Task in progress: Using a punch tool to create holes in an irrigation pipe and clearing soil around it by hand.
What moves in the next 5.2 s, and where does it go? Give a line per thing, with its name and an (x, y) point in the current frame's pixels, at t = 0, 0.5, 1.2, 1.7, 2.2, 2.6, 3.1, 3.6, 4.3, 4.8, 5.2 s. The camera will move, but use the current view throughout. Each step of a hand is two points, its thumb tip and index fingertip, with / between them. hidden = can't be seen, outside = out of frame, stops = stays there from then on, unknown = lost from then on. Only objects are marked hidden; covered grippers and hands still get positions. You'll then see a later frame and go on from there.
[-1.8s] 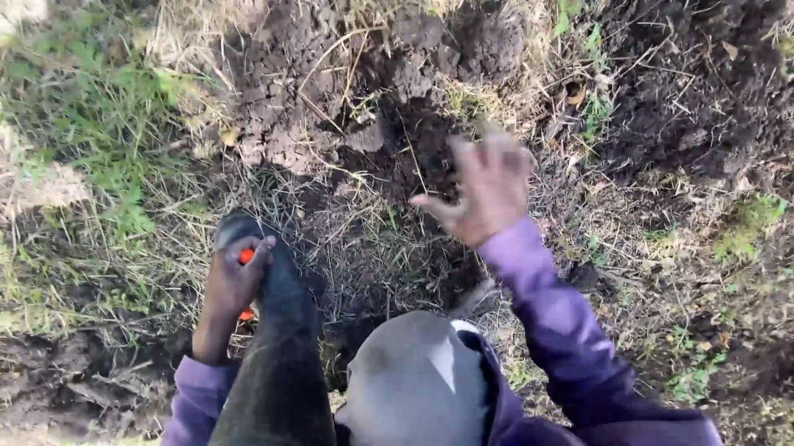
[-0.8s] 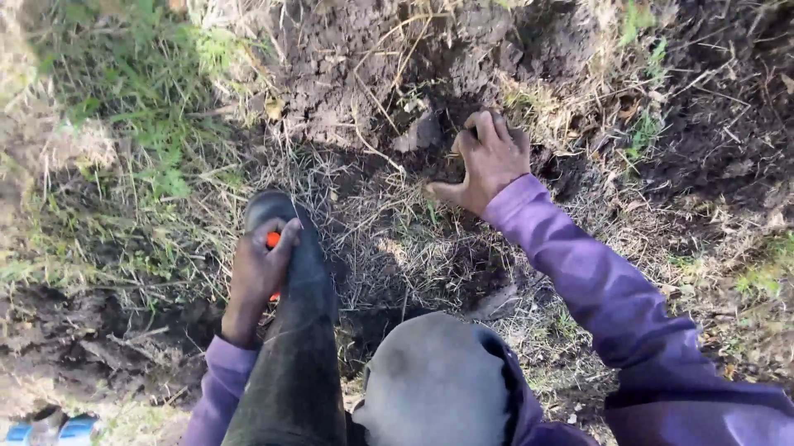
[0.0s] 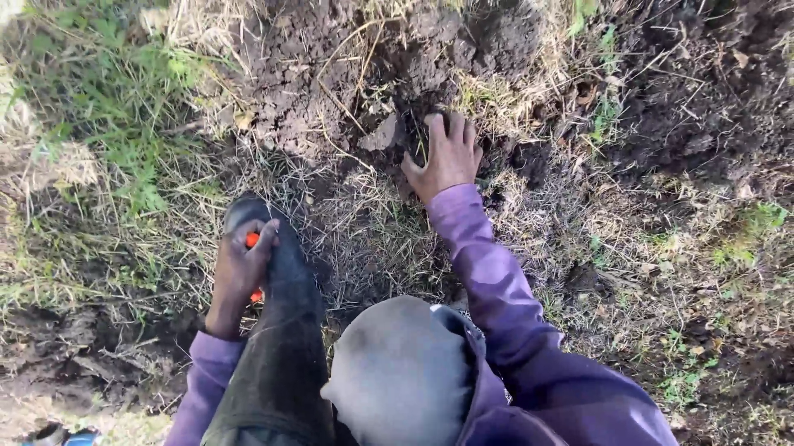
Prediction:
right hand: (407, 158)/(427, 124) (412, 160)/(439, 132) (395, 128)/(444, 116) (406, 145)/(440, 122) (466, 251)/(490, 214) (470, 113)/(496, 66) (502, 154)/(531, 124) (511, 285)/(535, 271) (525, 254)/(525, 244) (403, 77)/(406, 27) (424, 230)/(430, 212)

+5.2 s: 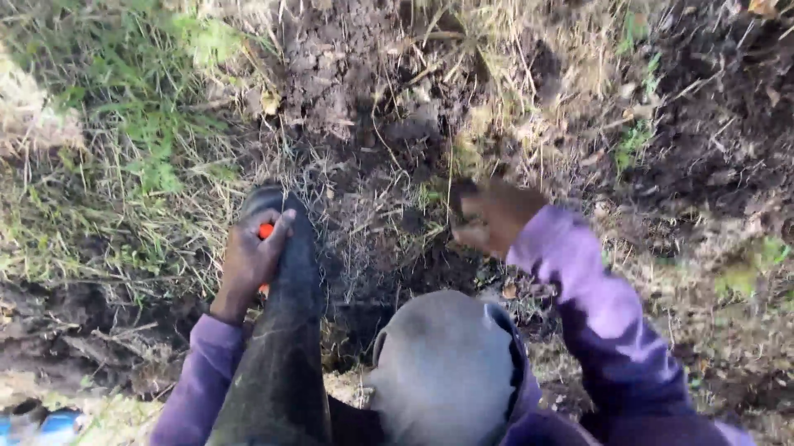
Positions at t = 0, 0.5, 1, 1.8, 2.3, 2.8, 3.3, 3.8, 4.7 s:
left hand: (298, 226)/(295, 248) (296, 221)/(295, 244) (294, 224)/(291, 249) (293, 207)/(291, 233) (289, 220)/(287, 242) stops
right hand: (454, 237)/(458, 217) (418, 212)/(411, 194) (521, 72)/(544, 22) (439, 251)/(451, 210) (318, 125)/(321, 91) (313, 107)/(300, 73) (319, 118)/(308, 79) (387, 127)/(368, 89) (360, 106)/(390, 67)

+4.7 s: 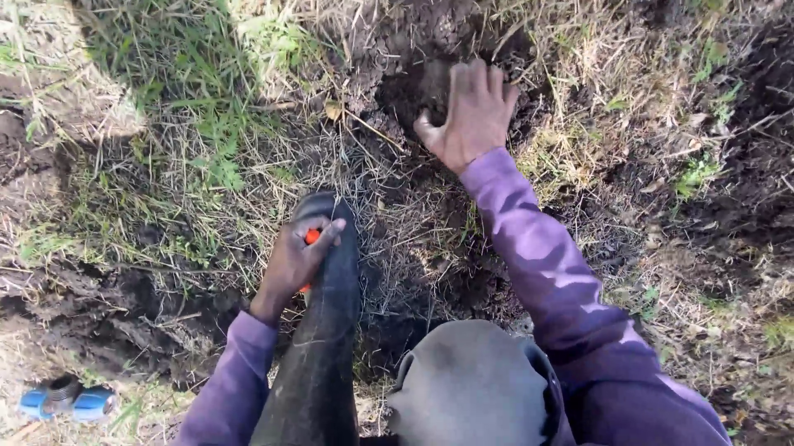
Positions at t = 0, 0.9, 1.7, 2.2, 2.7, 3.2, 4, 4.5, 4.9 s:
dark soil clod: (428, 94) (371, 189) (375, 249) stops
right hand: (417, 119)/(453, 84) (369, 217)/(382, 168) (407, 127)/(403, 86) (415, 133)/(430, 65) (403, 91)/(422, 55) (419, 92)/(426, 81) (412, 52)/(414, 45) (431, 59)/(439, 36) (393, 70)/(389, 44)

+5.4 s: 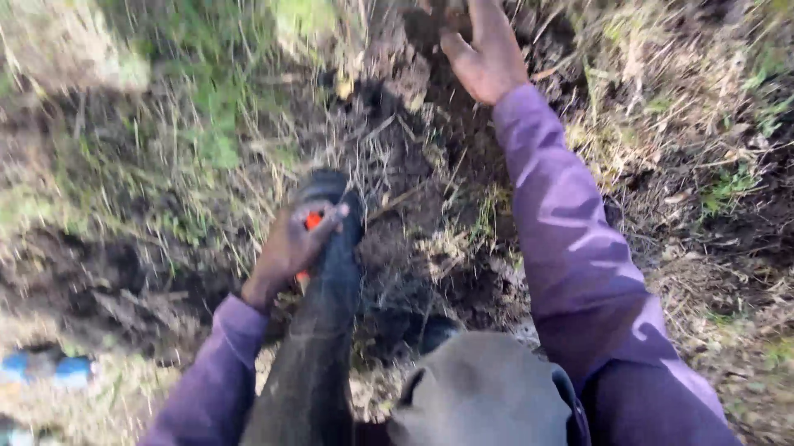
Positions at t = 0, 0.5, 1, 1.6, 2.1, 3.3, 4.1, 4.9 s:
left hand: (345, 212)/(341, 214) (344, 211)/(334, 236) stops
right hand: (444, 33)/outside (436, 41)/(442, 13) (433, 39)/(425, 3) (445, 47)/outside (427, 98)/(439, 72) (445, 31)/(453, 16) (451, 44)/(446, 37) (438, 63)/(452, 42)

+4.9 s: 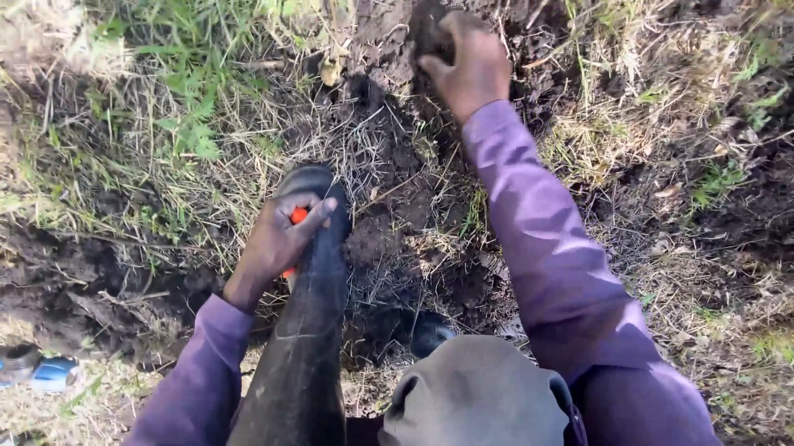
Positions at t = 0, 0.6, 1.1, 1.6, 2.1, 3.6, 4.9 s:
right hand: (426, 54)/(439, 33) (427, 42)/(433, 32) (415, 44)/(434, 27) (450, 34)/(467, 20) (454, 40)/(445, 37) (451, 59)/(447, 41) (364, 190)/(365, 182)

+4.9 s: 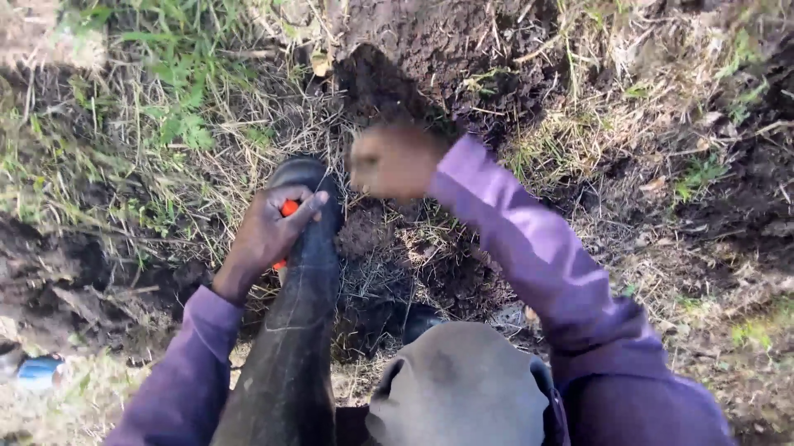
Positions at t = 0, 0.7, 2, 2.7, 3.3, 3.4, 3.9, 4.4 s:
right hand: (359, 184)/(360, 176) (327, 167)/(318, 123) (419, 52)/(430, 10) (432, 127)/(437, 52) (436, 103)/(450, 35) (424, 87)/(452, 24) (424, 43)/(448, 1) (406, 57)/(425, 9)

